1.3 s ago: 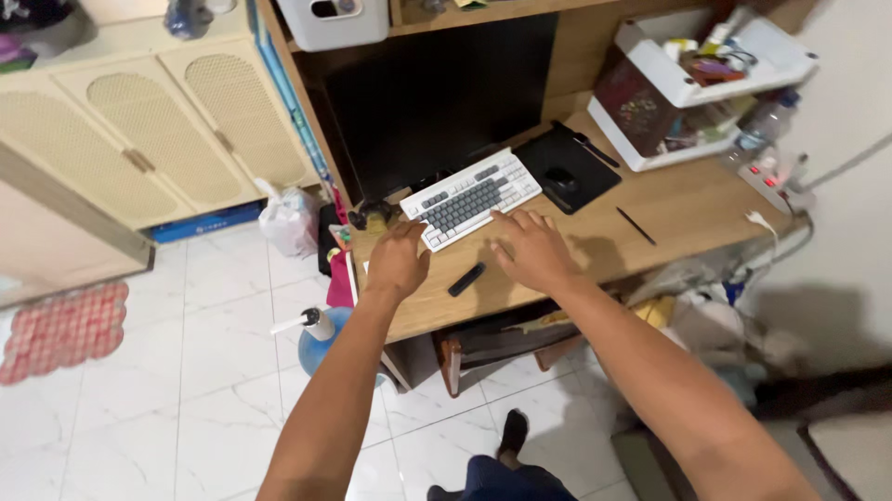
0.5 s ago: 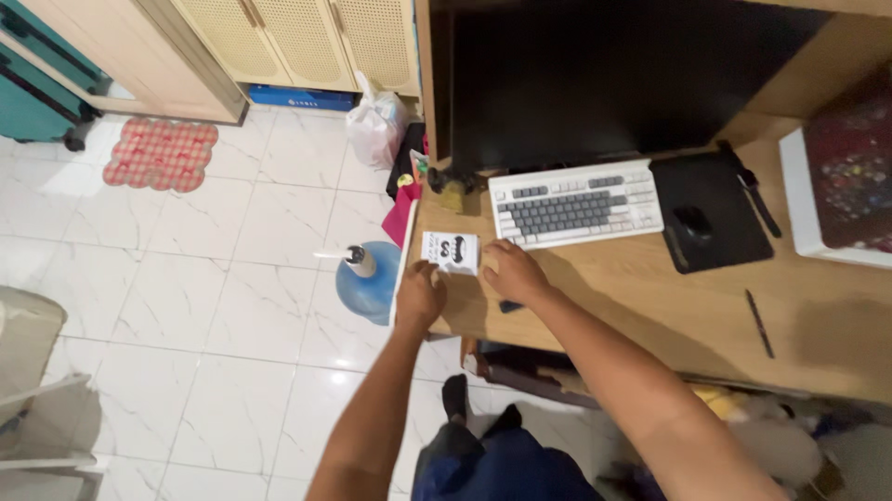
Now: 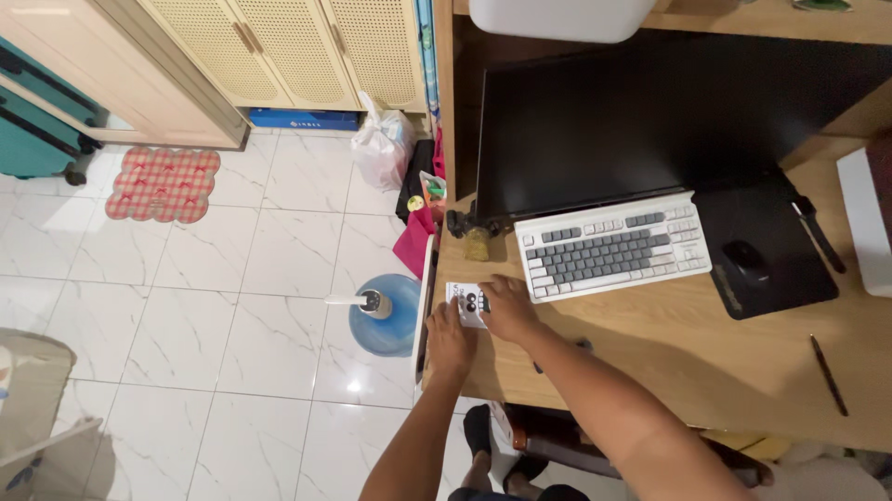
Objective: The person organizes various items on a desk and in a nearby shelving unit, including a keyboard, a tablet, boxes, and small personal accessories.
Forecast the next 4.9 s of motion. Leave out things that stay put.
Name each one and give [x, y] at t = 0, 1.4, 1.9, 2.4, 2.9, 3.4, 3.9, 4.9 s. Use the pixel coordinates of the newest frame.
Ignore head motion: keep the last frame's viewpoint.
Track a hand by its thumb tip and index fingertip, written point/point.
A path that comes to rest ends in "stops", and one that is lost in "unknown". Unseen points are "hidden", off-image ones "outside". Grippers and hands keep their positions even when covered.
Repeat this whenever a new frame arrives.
white cards with cartoon face: [468, 303] [780, 335] outside outside outside outside stops
black stick-shaped device: [571, 351] [571, 351] [571, 351] [571, 351] [571, 351] [571, 351] [580, 360] [722, 329]
left hand: [470, 327]/[454, 295] [799, 325]/[792, 307] outside [877, 278]/[863, 257] [859, 279]/[849, 259] [859, 277]/[854, 256] [626, 335]/[616, 314] [779, 356]/[767, 336]
right hand: [482, 315]/[481, 283] [819, 360]/[816, 342] outside outside outside outside [715, 368]/[709, 351] [863, 379]/[872, 369]

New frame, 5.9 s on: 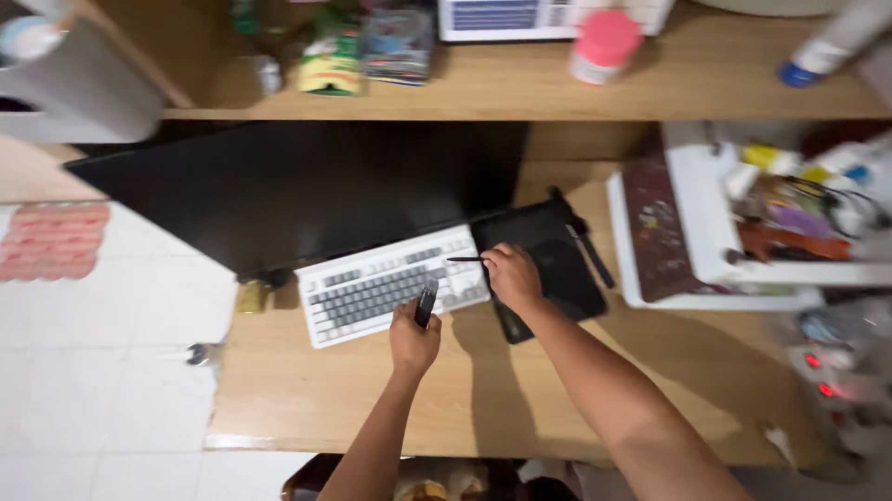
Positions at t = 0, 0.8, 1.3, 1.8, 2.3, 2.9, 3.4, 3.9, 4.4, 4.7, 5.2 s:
black stick-shaped device: [425, 305] [385, 305] [392, 304] [484, 298] [706, 338] [826, 214] [808, 214] stops
thin black pen: [467, 259] [412, 252] [412, 251] [426, 251] stops
black smartwatch: [577, 228] [577, 228] [577, 228] [577, 228] [577, 228] [577, 228] [577, 228] [579, 224] [588, 235] [584, 260] [575, 270]
left hand: [430, 315]/[423, 300] [383, 316]/[378, 296] [389, 312]/[386, 291] [490, 312]/[483, 291] [696, 365]/[698, 326] [661, 328]/[653, 304] [601, 312]/[594, 298] [546, 331]/[540, 318] [543, 321]/[539, 307] [583, 325]/[580, 311] [582, 305]/[568, 261]
right hand: [486, 261]/[483, 258] [430, 259]/[417, 251] [431, 248]/[426, 242] [500, 313]/[495, 297] [717, 366]/[727, 337] [887, 239]/[883, 216] [795, 300]/[787, 296] [586, 250]/[593, 233] [600, 244]/[601, 228] [589, 265]/[600, 251] [596, 283]/[597, 274]

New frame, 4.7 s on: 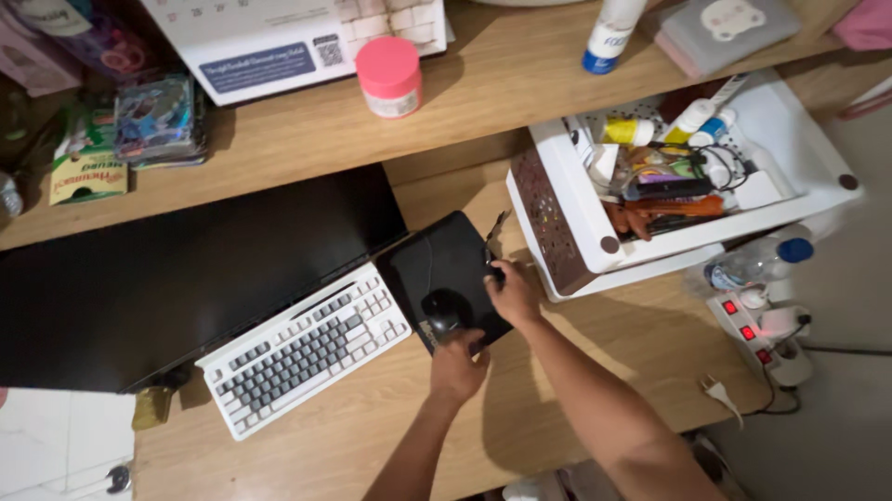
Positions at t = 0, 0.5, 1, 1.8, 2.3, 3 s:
black smartwatch: [493, 267] [487, 278] [565, 309] [665, 156] [653, 175] hidden
left hand: [485, 351]/[480, 335] [470, 337]/[447, 293] [595, 331]/[591, 283] [542, 348]/[552, 314] [350, 369]/[354, 331] unknown
right hand: [488, 279]/[496, 262] [499, 297]/[499, 286] [590, 352]/[588, 328] [712, 180]/[712, 169] [652, 201]/[650, 196] unknown

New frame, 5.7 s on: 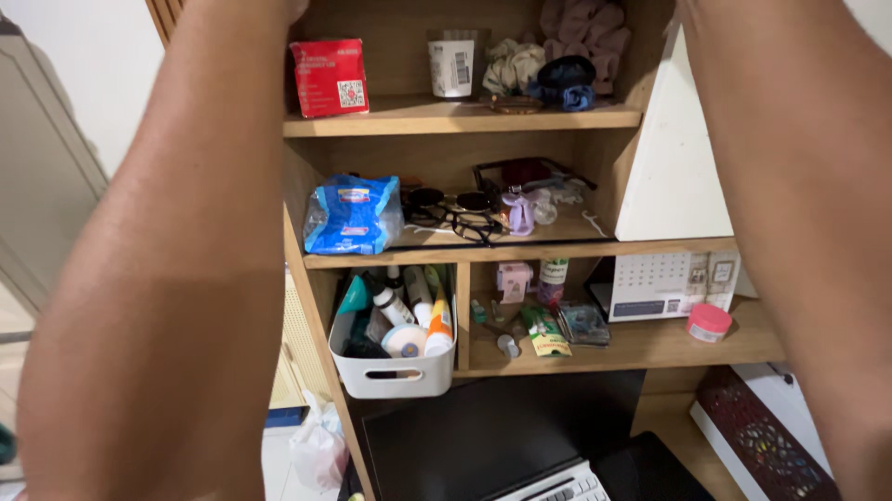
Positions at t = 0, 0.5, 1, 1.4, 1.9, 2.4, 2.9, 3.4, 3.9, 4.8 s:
stack of books with white tablet: hidden hidden [529, 114] [574, 347] outside outside outside outside outside outside

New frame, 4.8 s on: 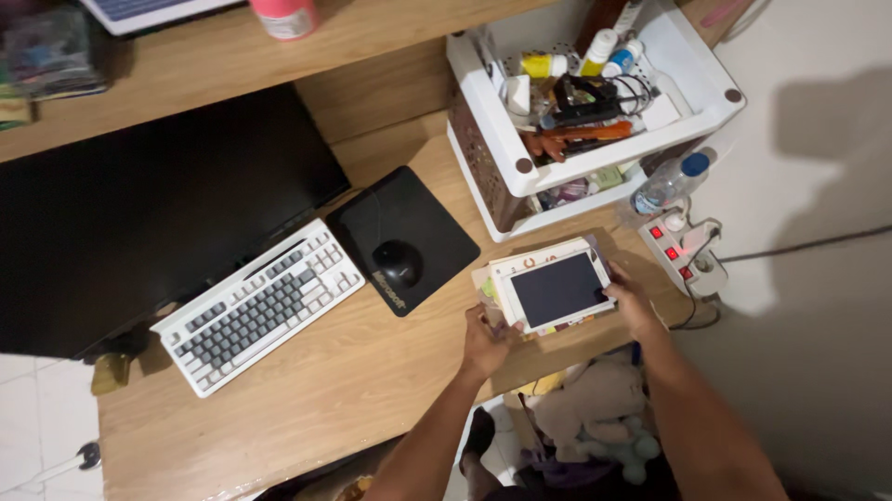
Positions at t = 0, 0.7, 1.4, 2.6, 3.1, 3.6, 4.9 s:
stack of books with white tablet: [552, 288] [573, 269] stops
left hand: [518, 324]/[486, 306] [245, 355]/[227, 326] unknown
right hand: [605, 286]/[604, 259] [293, 319]/[277, 279] unknown

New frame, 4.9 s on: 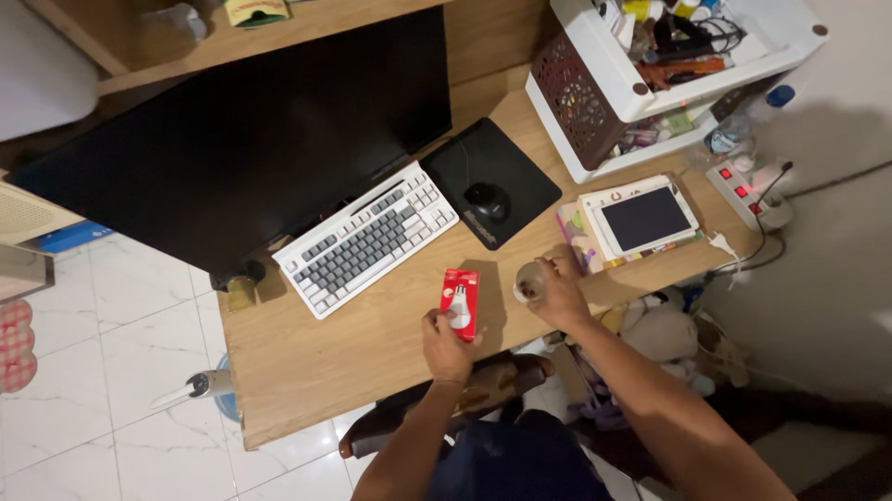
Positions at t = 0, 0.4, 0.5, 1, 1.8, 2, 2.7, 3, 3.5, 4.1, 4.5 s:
red light bulb box: [459, 303] [498, 291] [512, 283] [532, 262] [513, 299] [513, 299] hidden hidden hidden hidden hidden
clear cup with barcode label: [531, 283] [549, 261] [553, 251] [564, 243] hidden hidden hidden hidden hidden hidden hidden
left hand: [484, 331]/[453, 312] [505, 331]/[495, 292] [514, 321]/[507, 285] [546, 300]/[530, 264] [354, 158]/[334, 99] [203, 57]/outside unknown
right hand: [531, 304]/[538, 258] [549, 285]/[551, 241] [555, 273]/[557, 228] [566, 269]/[565, 217] [424, 114]/[416, 35] [297, 7]/outside unknown

